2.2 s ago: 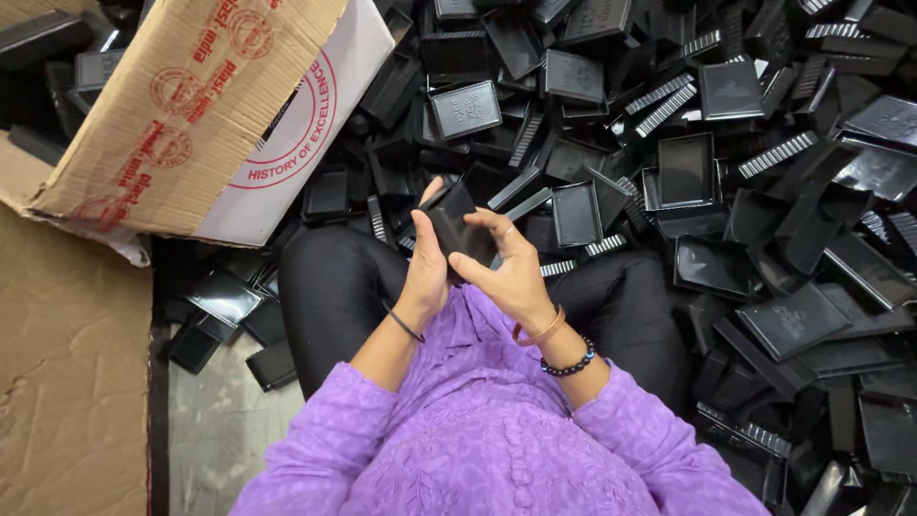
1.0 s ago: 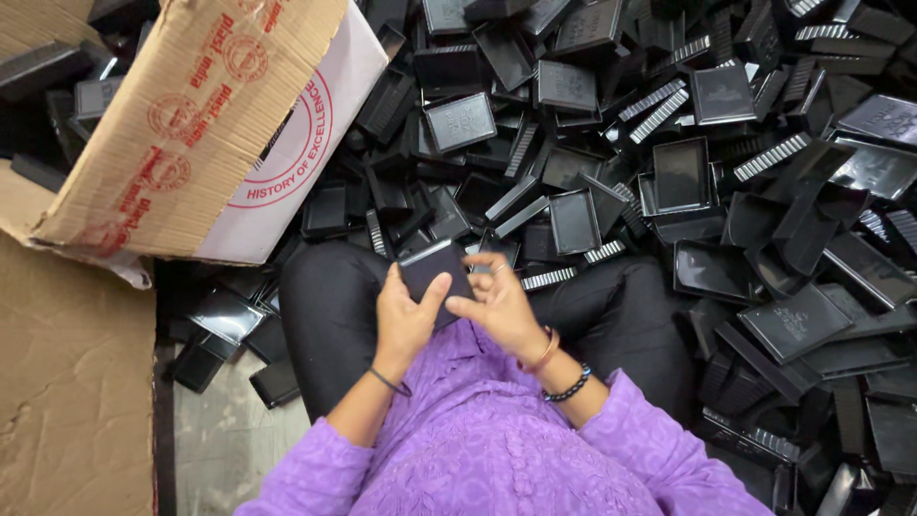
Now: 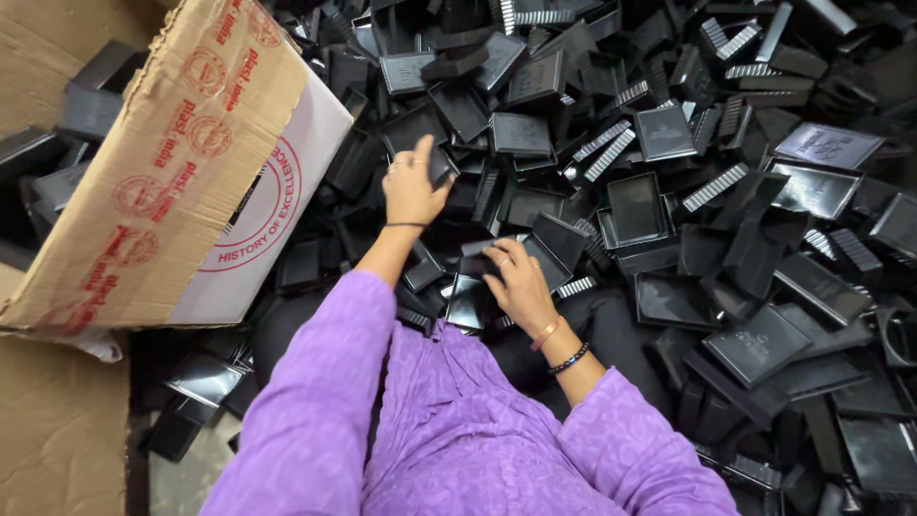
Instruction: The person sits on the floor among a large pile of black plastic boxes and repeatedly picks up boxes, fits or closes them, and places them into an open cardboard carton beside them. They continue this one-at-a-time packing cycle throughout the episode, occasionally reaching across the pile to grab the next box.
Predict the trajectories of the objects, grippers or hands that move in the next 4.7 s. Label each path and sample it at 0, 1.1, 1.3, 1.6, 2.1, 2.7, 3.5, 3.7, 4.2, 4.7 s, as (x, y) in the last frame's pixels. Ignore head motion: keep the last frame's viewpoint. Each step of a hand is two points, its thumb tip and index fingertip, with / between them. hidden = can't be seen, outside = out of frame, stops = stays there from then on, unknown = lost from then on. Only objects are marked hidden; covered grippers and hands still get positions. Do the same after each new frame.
black plastic box lid with logo: (430, 168) (437, 295) (433, 292) (413, 318) (39, 147) hidden hidden hidden hidden hidden
black plastic box half: (484, 255) (447, 301) (445, 304) (411, 320) (41, 145) hidden hidden hidden hidden hidden
black plastic box: hidden hidden hidden hidden (475, 279) (477, 305) (434, 310) (436, 313) (410, 331) (273, 264)
left hand: (451, 175)/(424, 133) (392, 270)/(428, 251) (422, 281)/(425, 249) (427, 306)/(417, 270) (288, 169)/(219, 138) (411, 244)/(403, 234) (395, 275)/(426, 252) (400, 281)/(432, 257) (423, 310)/(419, 299) unknown
right hand: (488, 278)/(486, 249) (443, 320)/(454, 277) (444, 324)/(453, 279) (440, 325)/(440, 305) (477, 278)/(500, 279) (493, 322)/(490, 302) (439, 321)/(450, 277) (438, 327)/(451, 279) (441, 339)/(436, 319) (421, 270)/(439, 244)

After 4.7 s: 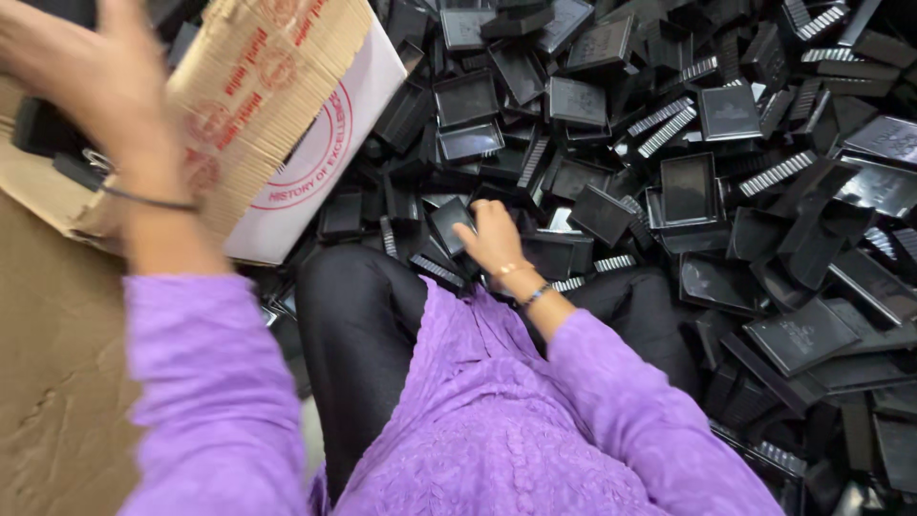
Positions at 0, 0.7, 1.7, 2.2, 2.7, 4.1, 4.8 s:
black plastic box: (327, 193) (115, 53) (115, 53) (115, 53) (115, 53) hidden hidden
black plastic box: (453, 225) (475, 225) (443, 244) (318, 178) hidden hidden hidden
black plastic box: hidden hidden hidden hidden (520, 238) (464, 269) (455, 275)
right hand: (455, 228)/(475, 205) (464, 250)/(485, 220) (458, 287)/(461, 247) (471, 279)/(479, 252) (522, 258)/(528, 231) (464, 299)/(472, 253) (479, 294)/(478, 263)

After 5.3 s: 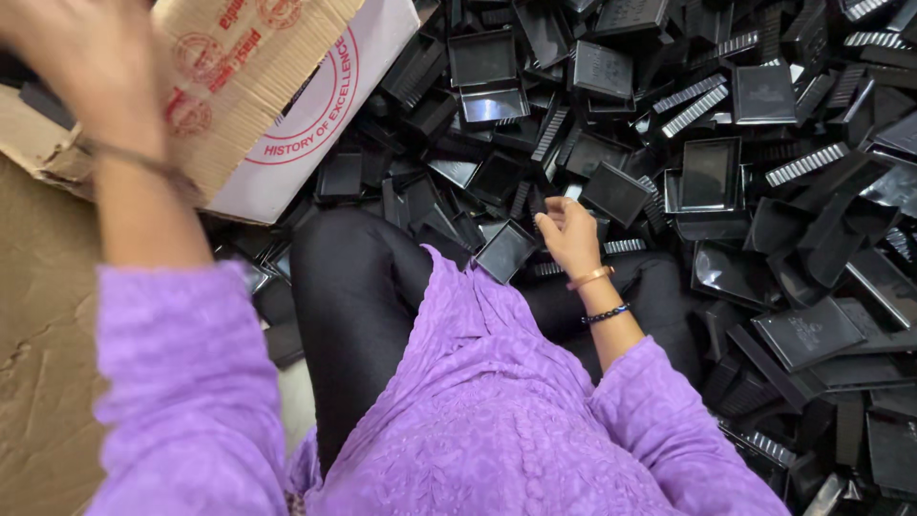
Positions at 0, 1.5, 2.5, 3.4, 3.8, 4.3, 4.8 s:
black plastic box half: hidden (469, 367) (445, 239) (437, 244) (448, 251) (452, 256) (438, 249)
left hand: outside (503, 338)/(496, 326) (436, 204)/(434, 199) (446, 206)/(454, 214) (447, 211)/(449, 213) (458, 216)/(459, 215) (443, 206)/(440, 200)
right hand: (533, 216)/(541, 202) (553, 208)/(558, 198) (538, 189)/(545, 168) (592, 162)/(584, 153) (600, 180)/(603, 173) (601, 182)/(601, 183) (511, 220)/(513, 207)

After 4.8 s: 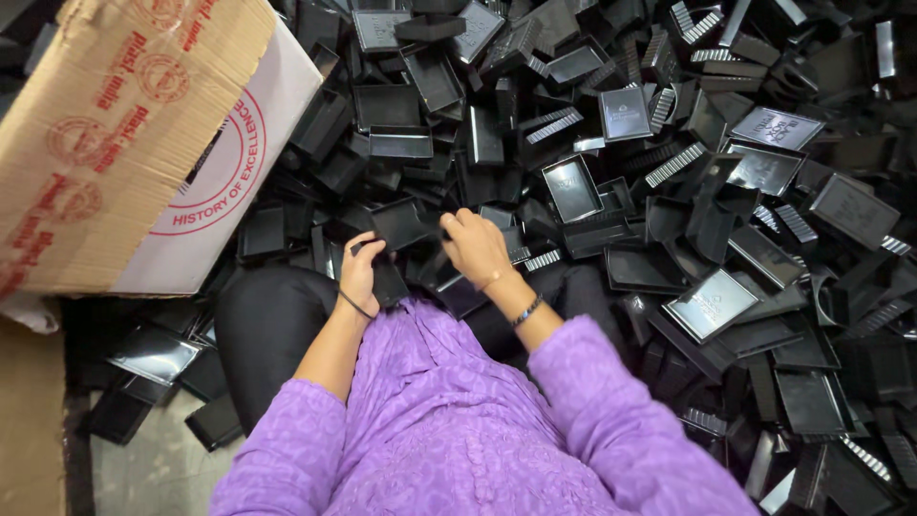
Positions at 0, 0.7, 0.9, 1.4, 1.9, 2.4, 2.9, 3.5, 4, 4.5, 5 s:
black plastic box half: (381, 277) (410, 281) (413, 281) (413, 275) (357, 267) hidden hidden hidden hidden hidden hidden
black plastic box lid: (447, 244) (434, 259) (423, 275) (413, 275) (357, 267) hidden hidden hidden hidden hidden hidden
black plastic box half: hidden hidden hidden hidden hidden hidden (367, 266) (388, 288) (423, 304) (416, 281) (393, 294)
black plastic box lid: hidden hidden hidden hidden hidden hidden (466, 264) (482, 256) (449, 264) (421, 281) (393, 294)
left hand: (379, 233)/(376, 228) (378, 241)/(412, 232) (362, 238)/(411, 224) (419, 274)/(400, 232) (348, 253)/(338, 208) (403, 206)/(385, 182) (344, 224)/(350, 221) (355, 243)/(376, 249) (440, 263)/(440, 266) (366, 242)/(411, 228) (397, 280)/(386, 238)
right hand: (447, 237)/(447, 224) (425, 289)/(444, 239) (418, 299)/(430, 250) (416, 315)/(422, 257) (423, 297)/(423, 281) (465, 224)/(458, 214) (474, 288)/(461, 242) (492, 271)/(486, 239) (443, 291)/(459, 259) (421, 313)/(430, 269) (416, 314)/(416, 284)

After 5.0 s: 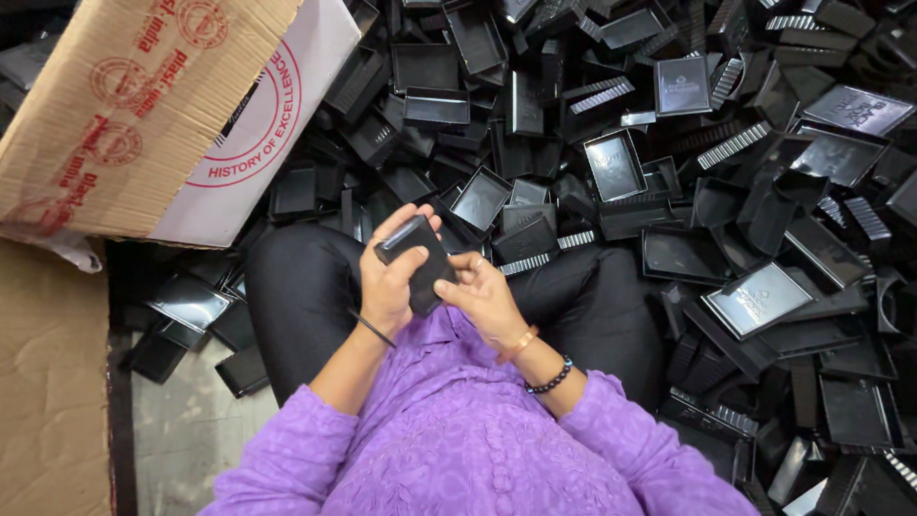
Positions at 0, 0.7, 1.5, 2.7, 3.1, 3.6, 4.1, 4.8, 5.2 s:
black plastic box half: hidden (483, 196) (474, 220) (426, 254) (418, 244) (426, 224) (425, 236) (452, 311) (452, 311)
black plastic box lid with logo: hidden hidden hidden (459, 202) (445, 217) (429, 224) (425, 236) (452, 311) (452, 311)
left hand: (423, 248)/(414, 204) (402, 179)/(389, 167) (416, 204)/(431, 221) (433, 202)/(443, 206) (376, 190)/(427, 192) (436, 211)/(428, 187) (427, 223)/(422, 182) (392, 215)/(386, 193) (371, 156)/(371, 147)
right hand: (439, 284)/(441, 254) (474, 237)/(476, 230) (470, 248)/(478, 243) (479, 208)/(488, 182) (437, 246)/(459, 203) (430, 264)/(441, 214) (449, 250)/(441, 246) (470, 190)/(479, 168) (527, 246)/(531, 206)

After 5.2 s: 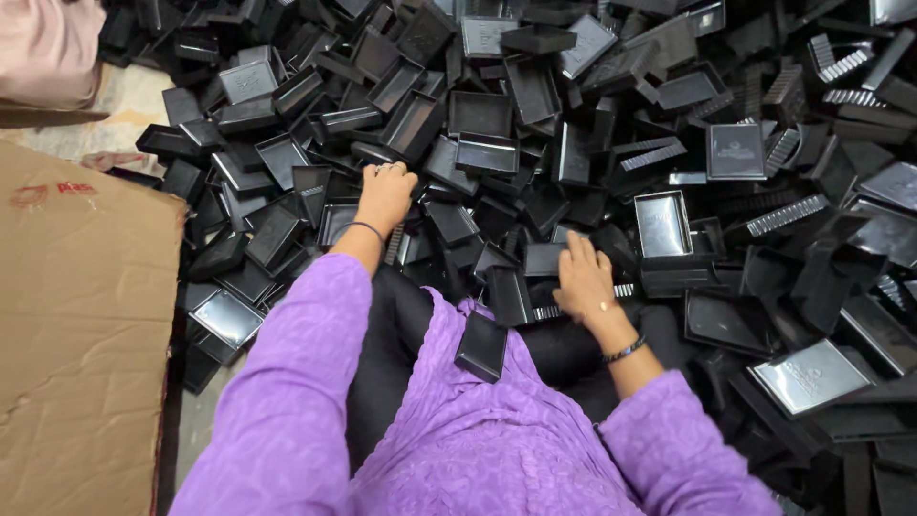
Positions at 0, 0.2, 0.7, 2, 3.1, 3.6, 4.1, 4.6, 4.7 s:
cardboard carton with red print: (210, 136) (210, 136) (210, 136) (210, 136) (210, 136) (210, 136) (210, 136) outside (212, 26)
black plastic box half: (481, 345) (481, 345) (481, 345) (484, 354) (260, 314) hidden hidden hidden hidden
black plastic box lid with logo: (481, 345) (481, 345) (481, 345) (484, 354) (260, 314) hidden hidden hidden hidden
black plastic box: (378, 155) (401, 167) (487, 282) (476, 331) (279, 250) hidden hidden hidden hidden
black plastic box half with ribbed edge: hidden hidden (570, 276) (605, 258) hidden hidden hidden hidden hidden
left hand: (413, 187)/(415, 179) (410, 176)/(404, 160) (459, 253)/(488, 251) (511, 321)/(474, 301) (295, 366)/(110, 294) unknown
right hand: (557, 287)/(564, 247) (555, 279)/(560, 248) (479, 301)/(499, 264) (613, 277)/(616, 267) (489, 285)/(511, 237) (498, 286)/(508, 271) (515, 300)/(520, 286) (509, 293)/(516, 284) (501, 291)/(509, 279)

